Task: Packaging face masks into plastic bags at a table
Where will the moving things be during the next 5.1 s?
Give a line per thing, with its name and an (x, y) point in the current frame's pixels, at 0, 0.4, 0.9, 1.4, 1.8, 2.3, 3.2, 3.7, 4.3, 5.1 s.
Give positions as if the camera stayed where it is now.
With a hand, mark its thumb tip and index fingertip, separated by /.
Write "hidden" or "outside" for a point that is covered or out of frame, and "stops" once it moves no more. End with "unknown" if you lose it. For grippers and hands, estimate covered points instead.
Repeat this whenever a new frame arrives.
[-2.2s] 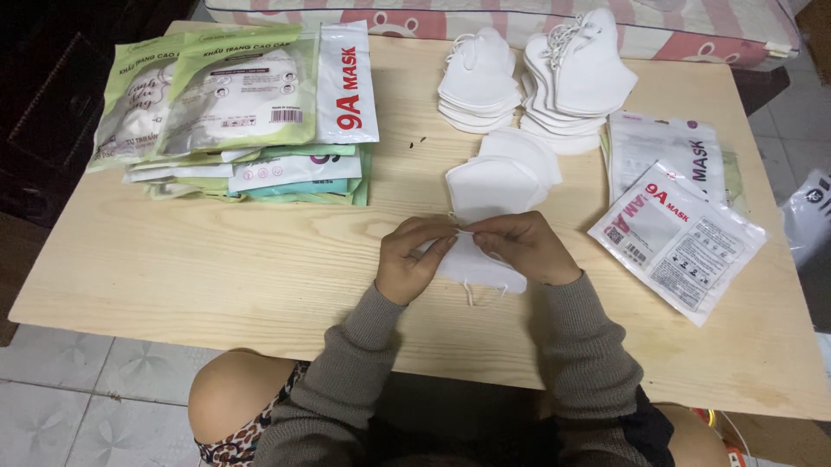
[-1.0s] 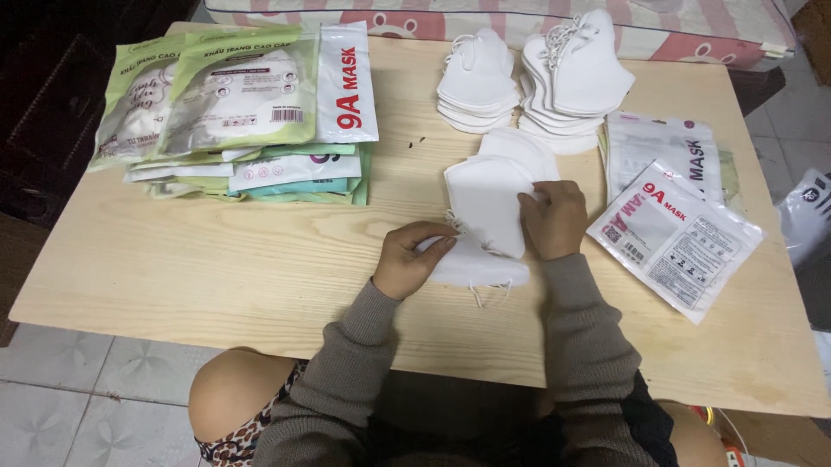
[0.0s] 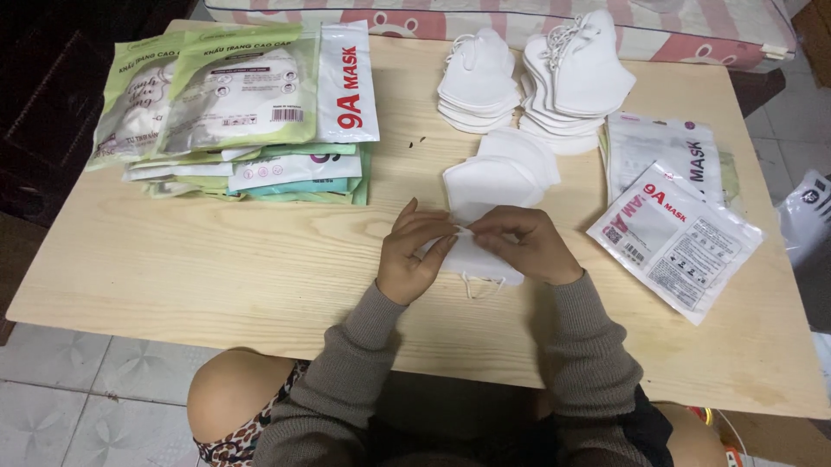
bunch of white face masks: (475, 259) (464, 255) (468, 255) (469, 256) (475, 255) (470, 254) (428, 230) (432, 230) (438, 246) (443, 264)
white folded face mask: (487, 189) (487, 189) (487, 189) (483, 197) (460, 225) (469, 253) hidden hidden hidden hidden
white folded face mask: hidden hidden hidden hidden hidden (485, 192) (485, 192) (482, 198) (452, 256) (442, 264)
left hand: (455, 236)/(457, 230) (453, 235)/(457, 222) (446, 231)/(449, 222) (446, 229)/(450, 221) (450, 230)/(454, 224) (454, 236)/(458, 228) (402, 211)/(400, 200) (407, 211)/(405, 202) (422, 222)/(421, 209) (448, 239)/(448, 221)
right hand: (475, 241)/(466, 228) (471, 245)/(467, 228) (527, 198)/(543, 184) (524, 194)/(532, 192) (483, 218)/(488, 207) (472, 239)/(467, 222) (520, 193)/(533, 186) (521, 188)/(522, 188) (470, 231)/(464, 217) (454, 228)/(463, 216)

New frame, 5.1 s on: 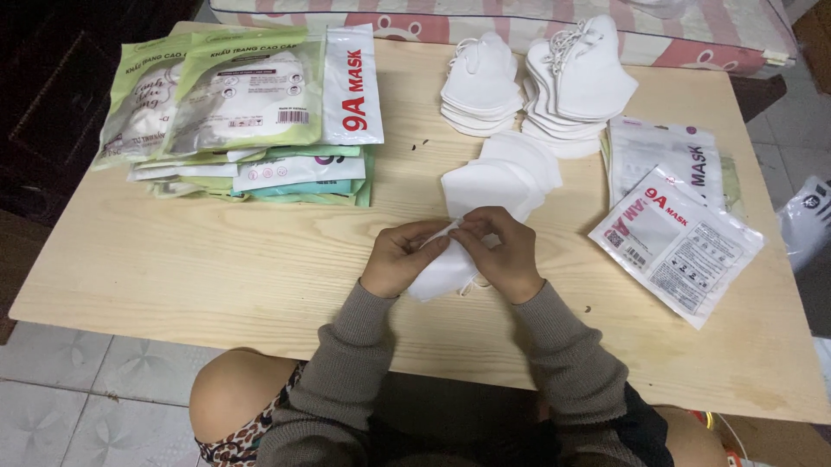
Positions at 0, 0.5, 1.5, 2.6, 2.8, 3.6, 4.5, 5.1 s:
bunch of white face masks: (447, 266) (433, 238) (434, 239) (445, 266) (442, 267) (432, 241) stops
white folded face mask: (484, 188) (484, 188) (515, 182) (445, 266) hidden hidden hidden hidden
white folded face mask: hidden hidden hidden (484, 191) (484, 191) (484, 191) (483, 196) (518, 186)
left hand: (452, 241)/(452, 223) (405, 217)/(405, 201) (409, 217)/(404, 197) (447, 242)/(447, 220) (438, 237)/(442, 220) (406, 215)/(404, 199) stops
right hand: (458, 230)/(466, 218) (515, 200)/(529, 184) (564, 174)/(572, 167) (454, 247)/(459, 240) (450, 241)/(458, 235) (512, 205)/(519, 196) (510, 208)/(519, 194) (558, 181)/(586, 155)

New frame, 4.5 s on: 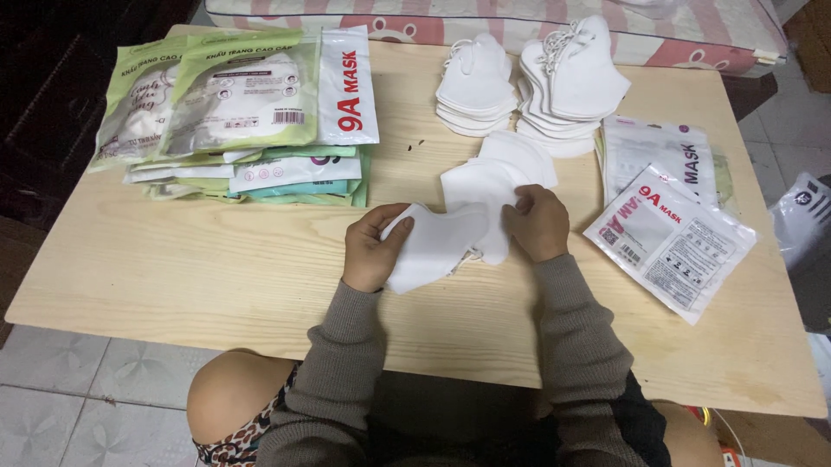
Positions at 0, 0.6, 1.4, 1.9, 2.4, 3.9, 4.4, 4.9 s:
bunch of white face masks: (434, 244) (431, 246) (437, 274) (438, 257) (436, 255) (438, 274) (441, 262) (441, 265)
white folded face mask: (482, 197) (517, 186) (438, 274) hidden hidden hidden hidden hidden
white folded face mask: hidden hidden (483, 190) (483, 190) (482, 198) (437, 274) hidden hidden
left hand: (411, 219)/(410, 204) (408, 219)/(406, 204) (421, 224)/(431, 217) (414, 225)/(418, 211) (416, 224)/(419, 208) (429, 226)/(441, 219) (425, 235)/(428, 214) (428, 236)/(432, 216)
right hand: (508, 208)/(518, 194) (556, 181)/(584, 155) (453, 248)/(453, 240) (497, 202)/(494, 197) (510, 207)/(522, 193) (450, 238)/(453, 234) (511, 199)/(519, 184) (511, 212)/(531, 179)

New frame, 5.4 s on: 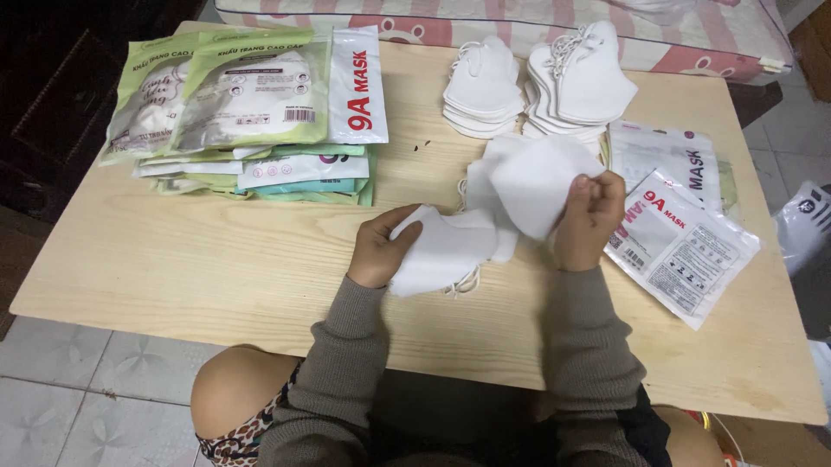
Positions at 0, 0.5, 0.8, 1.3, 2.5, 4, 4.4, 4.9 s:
bunch of white face masks: (439, 253) (438, 260) (434, 247) (446, 213) (445, 215) (438, 209) (458, 241) (461, 238)
white folded face mask: (543, 185) (442, 259) hidden hidden hidden hidden hidden hidden
left hand: (419, 223)/(419, 205) (416, 214)/(428, 209) (415, 220)/(413, 201) (395, 212)/(387, 197) (432, 249)/(425, 204) (434, 224)/(414, 199) (461, 252)/(413, 183) (454, 233)/(427, 209)
right hand: (586, 178)/(591, 180) (461, 230)/(458, 222) (462, 221)/(483, 192) (444, 243)/(475, 188) (447, 241)/(462, 203) (461, 236)/(466, 206) (476, 253)/(470, 237) (478, 239)/(475, 217)

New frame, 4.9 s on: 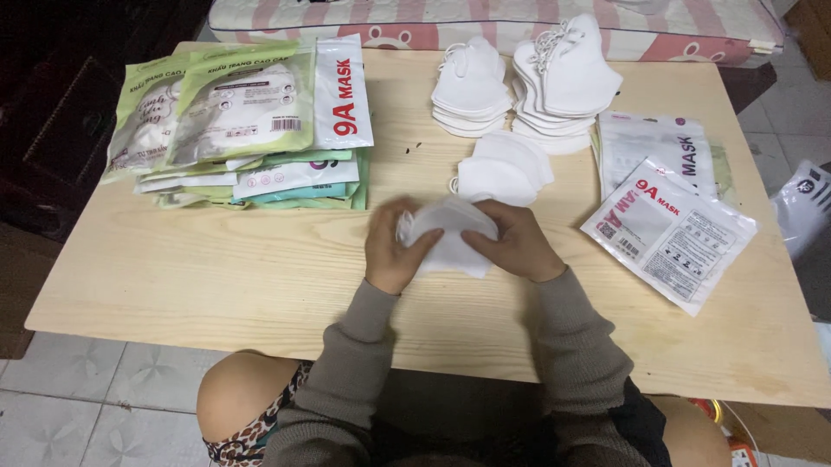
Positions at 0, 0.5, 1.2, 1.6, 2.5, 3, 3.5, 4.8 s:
bunch of white face masks: (448, 235) (431, 255) (419, 258) stops
left hand: (442, 230)/(414, 208) (395, 213)/(411, 225) (382, 202)/(411, 215) (388, 202)/(418, 214) (385, 207)/(413, 215) stops
right hand: (465, 235)/(461, 214) (432, 253)/(430, 228) (444, 248)/(429, 208) (443, 255)/(428, 232) (436, 263)/(425, 233) (437, 262)/(429, 232) (447, 244)/(430, 227) (438, 248)/(427, 217)

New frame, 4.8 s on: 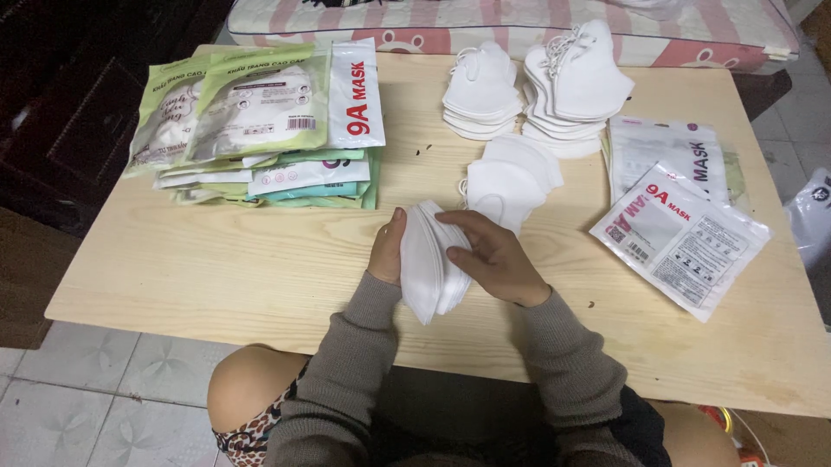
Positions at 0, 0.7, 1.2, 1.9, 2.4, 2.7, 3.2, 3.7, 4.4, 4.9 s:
bunch of white face masks: (432, 261) (432, 261) (432, 260) (433, 260) (450, 258) (452, 215) (473, 223) (510, 208) (547, 193) (515, 190)
plastic bag with red 9A MASK print: (679, 241) (679, 241) (679, 241) (679, 241) (679, 241) (679, 241) (679, 241) (688, 237) (639, 280) (422, 268)
left hand: (400, 210)/(419, 220) (401, 210)/(421, 218) (401, 208)/(422, 218) (403, 208)/(422, 219) (443, 223)/(429, 215) (426, 224)/(427, 219) (452, 236)/(410, 203) (659, 290)/(709, 266) (598, 304)/(596, 277) (353, 274)/(382, 255)
right hand: (450, 250)/(440, 219) (455, 247)/(439, 232) (446, 261)/(438, 233) (444, 264)/(437, 226) (457, 244)/(453, 216) (491, 205)/(500, 176) (495, 237)/(500, 214) (533, 222)/(542, 202) (575, 234)/(576, 212) (541, 207)/(548, 188)

